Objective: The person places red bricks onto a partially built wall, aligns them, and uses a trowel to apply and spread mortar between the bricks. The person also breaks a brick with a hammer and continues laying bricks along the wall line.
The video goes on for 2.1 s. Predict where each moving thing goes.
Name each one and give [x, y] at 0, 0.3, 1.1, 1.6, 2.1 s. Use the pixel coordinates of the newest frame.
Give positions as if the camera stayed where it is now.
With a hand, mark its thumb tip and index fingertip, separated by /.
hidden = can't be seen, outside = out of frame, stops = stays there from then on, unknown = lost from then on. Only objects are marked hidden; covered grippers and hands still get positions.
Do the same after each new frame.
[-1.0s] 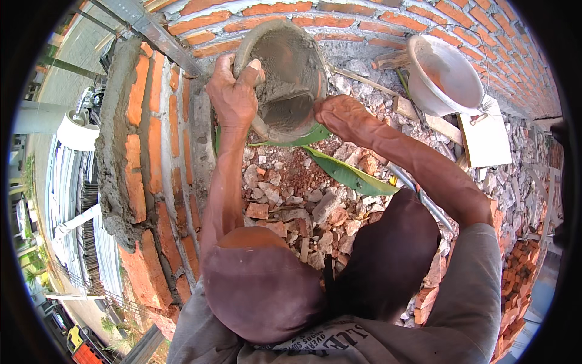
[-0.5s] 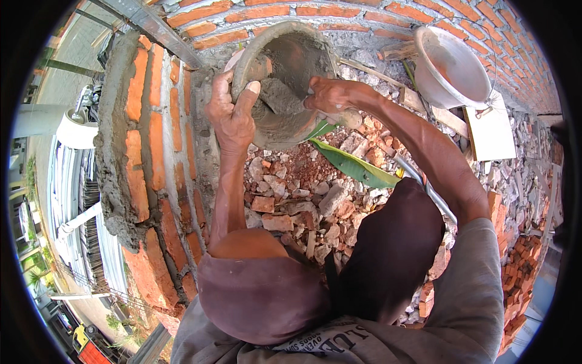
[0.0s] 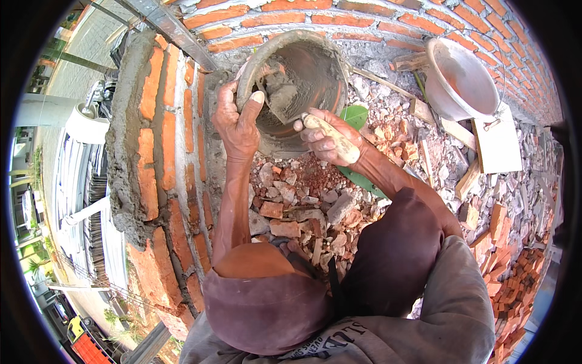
gray mortar bucket: [293, 89] [303, 93] [306, 92] [313, 89] [269, 72]
wooden-handled trowel: [293, 111] [321, 116] [303, 120] [327, 104] [293, 99]
left hand: [259, 94]/[246, 80] [278, 94]/[265, 79] [287, 91]/[272, 72] [298, 86]/[284, 68] [220, 67]/[218, 65]
right hand: [314, 108]/[299, 128] [328, 114]/[340, 123] [322, 111]/[315, 136] [333, 118]/[343, 113] [321, 108]/[329, 99]

